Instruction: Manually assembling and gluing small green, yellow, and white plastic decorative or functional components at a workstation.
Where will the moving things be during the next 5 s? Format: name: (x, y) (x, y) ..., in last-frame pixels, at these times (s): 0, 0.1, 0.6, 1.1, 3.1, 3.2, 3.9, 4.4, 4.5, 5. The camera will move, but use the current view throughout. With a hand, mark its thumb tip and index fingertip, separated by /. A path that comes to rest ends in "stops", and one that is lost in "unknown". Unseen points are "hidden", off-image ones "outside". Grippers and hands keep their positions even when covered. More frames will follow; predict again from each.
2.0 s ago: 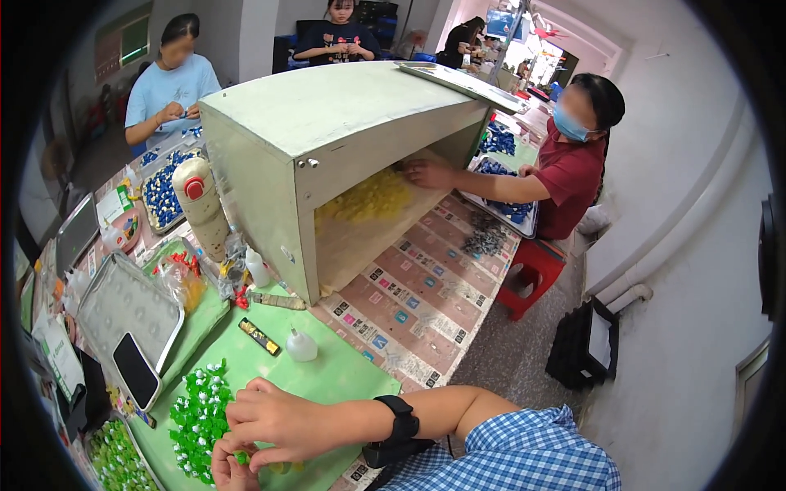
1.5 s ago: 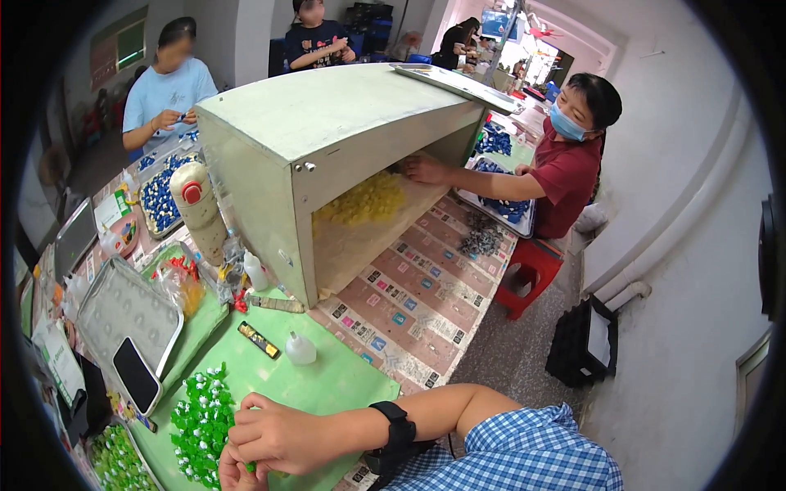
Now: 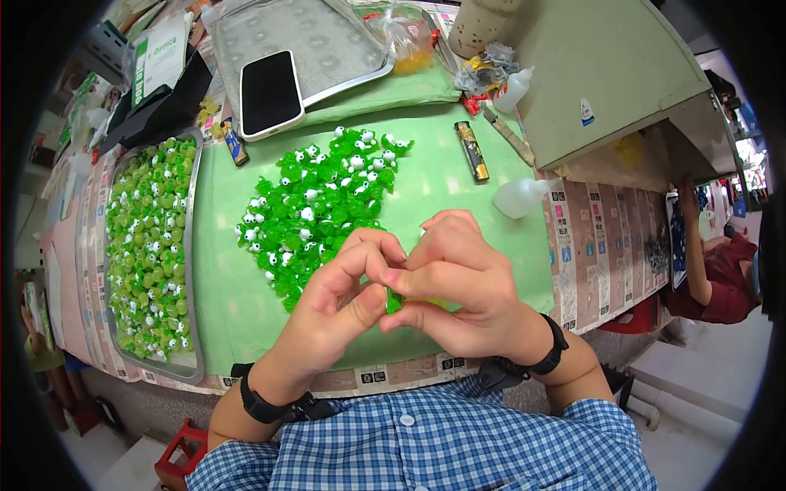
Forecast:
white squeeze glue bottle: (518, 198) (518, 198) (518, 198) (518, 198) (518, 198) (518, 198) (512, 196) (522, 165) (506, 173) (494, 198)
yellow plastic shell piece: hidden hidden hidden hidden hidden hidden hidden (367, 250) (360, 235) (353, 239)
left hand: (391, 293)/(394, 288) (383, 278)/(392, 281) (112, 293)/(115, 296) (188, 108)/(182, 112) (392, 263)/(407, 250) (390, 264)/(402, 251) (511, 217)/(515, 196) (364, 219)/(374, 203) (360, 215)/(370, 193) (348, 282)/(344, 242)
right hand: (392, 323)/(408, 294) (388, 308)/(400, 269) (433, 241)/(430, 226) (414, 251)/(418, 236) (435, 228)/(440, 221) (435, 229)/(439, 221) (495, 205)/(516, 174) (504, 201)/(497, 145) (493, 199)/(475, 156) (485, 212)/(482, 178)

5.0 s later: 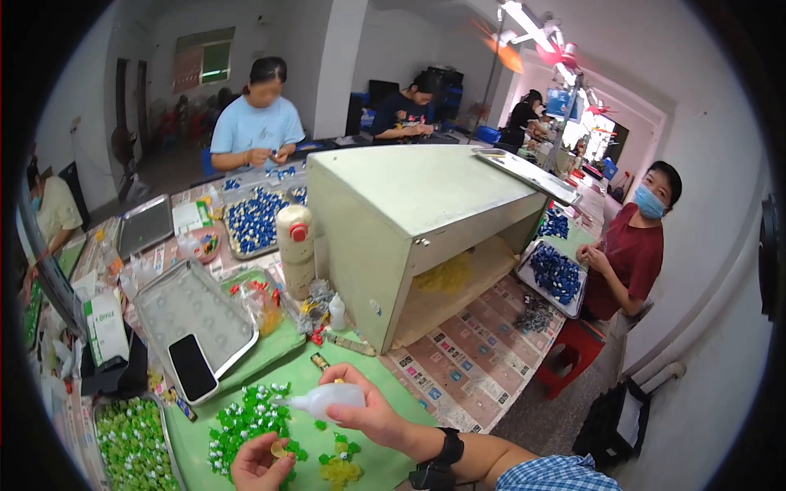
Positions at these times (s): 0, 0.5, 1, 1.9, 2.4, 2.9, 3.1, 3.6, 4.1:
white squeeze glue bottle: (329, 400) (337, 437) (325, 444) (328, 443) (325, 444) (331, 435) (330, 436) (334, 426) (327, 372)
yellow plastic shell piece: (280, 448) (284, 442) (284, 444) (287, 445) (285, 445) (284, 443) (284, 443) (283, 445) (265, 438)
left hand: (289, 473)/(277, 452) (298, 452)/(282, 428) (298, 453)/(281, 430) (300, 455)/(283, 429) (297, 455)/(282, 431) (294, 452)/(278, 426) (294, 453)/(280, 426) (297, 456)/(282, 431) (278, 449)/(258, 423)
right hand: (326, 410)/(322, 391) (333, 450)/(327, 415) (321, 456)/(312, 425) (326, 454)/(316, 423) (326, 455)/(316, 423) (331, 447)/(322, 413) (328, 447)/(320, 414) (334, 439)/(328, 404) (326, 382)/(325, 348)

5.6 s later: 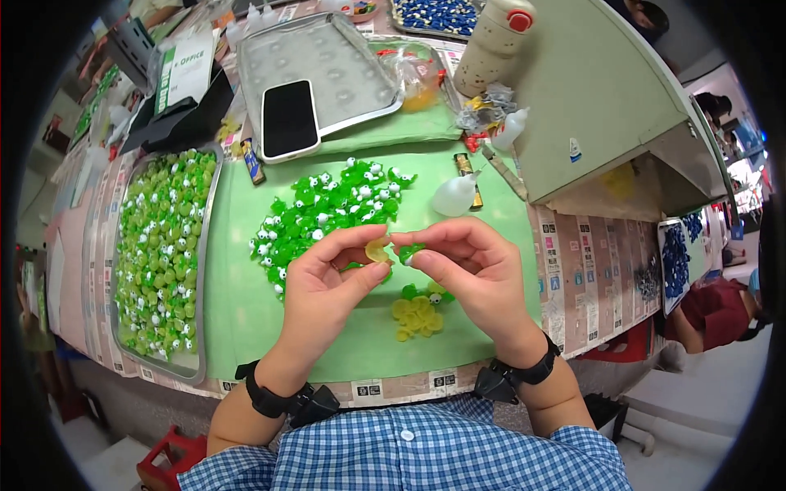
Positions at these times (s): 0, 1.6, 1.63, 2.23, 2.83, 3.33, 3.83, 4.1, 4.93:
green plastic turtle body: (410, 254) (391, 310) (391, 311) (391, 301) hidden hidden hidden hidden hidden
left hand: (388, 268)/(383, 228) (394, 304)/(369, 286) (395, 307)/(367, 289) (434, 276)/(445, 264) (431, 259)/(447, 241) (438, 292)/(458, 265) (285, 170)/(297, 165) (297, 113)/(307, 112) (361, 197)/(364, 181)
right hand: (428, 258)/(423, 235) (394, 322)/(395, 288) (393, 325)/(395, 292) (395, 319)/(406, 291) (469, 307)/(488, 290) (509, 327)/(533, 274) (631, 197)/(634, 176) (617, 156)/(617, 148) (652, 231)/(645, 215)

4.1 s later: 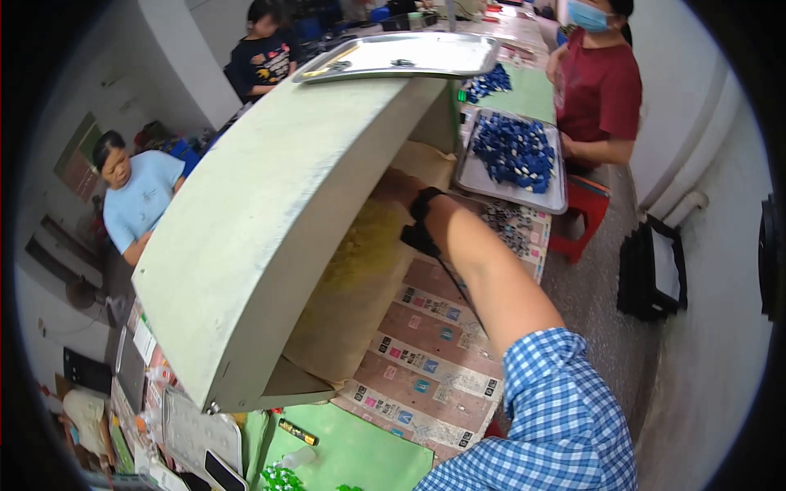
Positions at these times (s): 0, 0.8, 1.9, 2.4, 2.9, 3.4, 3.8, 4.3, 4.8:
gray plastic toy part: hidden (397, 311) outside (352, 488) (352, 490) (349, 477) (351, 476) (348, 481) (346, 483)
gray plastic toy part: hidden (406, 293) (372, 444) (373, 441) (366, 453) (375, 438) (379, 433) (381, 427) (384, 422)
left hand: outside outside (309, 470)/(351, 469) (294, 473)/(341, 449) (306, 476)/(342, 447) (352, 479)/(352, 457) (353, 483)/(350, 463) (350, 487)/(347, 470) (348, 490)/(348, 473)
right hand: (370, 188)/(365, 180) (410, 296)/(390, 292) (364, 450)/(350, 446) (366, 460)/(348, 447) (368, 471)/(343, 458) (377, 453)/(361, 438) (377, 450)/(360, 436) (377, 445)/(362, 432) (379, 443)/(363, 433)

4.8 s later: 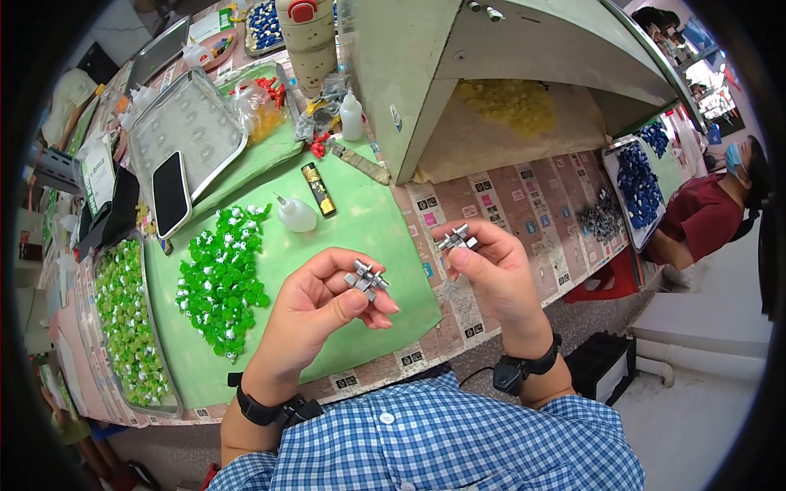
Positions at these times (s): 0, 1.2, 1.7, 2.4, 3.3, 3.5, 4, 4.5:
gray plastic toy part: (366, 279) (332, 273) (330, 263) (349, 255) (353, 268) (367, 270) (378, 274) (373, 276)
gray plastic toy part: (457, 241) hidden (571, 96) stops
gray plastic toy part: hidden hidden hidden (610, 232) (617, 225) (605, 231) (613, 259) (605, 282)
left hand: (369, 290)/(374, 267) (365, 245)/(375, 235) (359, 240)/(376, 231) (343, 266)/(358, 254) (306, 320)/(316, 304) (366, 276)/(370, 257) (383, 279)/(387, 257) (375, 281)/(375, 259)
right hand: (457, 255)/(441, 231) (479, 213)/(476, 206) (596, 181)/(597, 177) (610, 239)/(625, 228) (612, 244)/(644, 210) (596, 252)/(632, 209) (598, 272)/(636, 235) (596, 284)/(631, 260)

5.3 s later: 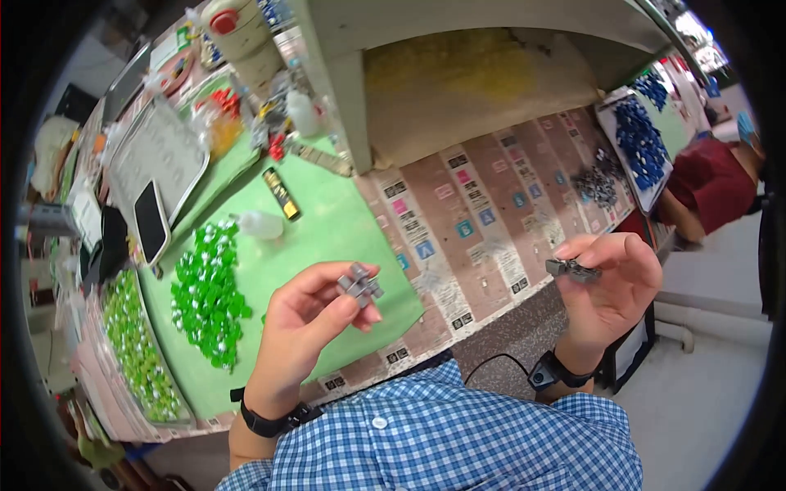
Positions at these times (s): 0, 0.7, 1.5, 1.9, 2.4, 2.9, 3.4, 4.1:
gray plastic toy part: (360, 285) (359, 293) (344, 285) (334, 284) (331, 282) (329, 281) (331, 282) (335, 283)
gray plastic toy part: (572, 269) (470, 286) (573, 215) hidden hidden hidden hidden hidden
gray plastic toy part: hidden hidden hidden (578, 183) (594, 201) (592, 221) (564, 213) (553, 226)
left hand: (354, 300)/(365, 269) (360, 314)/(369, 277) (355, 273)/(368, 263) (329, 286)/(339, 273) stops
right hand: (560, 278)/(632, 238) (470, 295)/(496, 230) (572, 225)/(577, 209) (585, 190)/(588, 172) (609, 213)/(621, 191) (612, 234)/(634, 202) (584, 223)/(596, 192) (606, 222)/(612, 208)

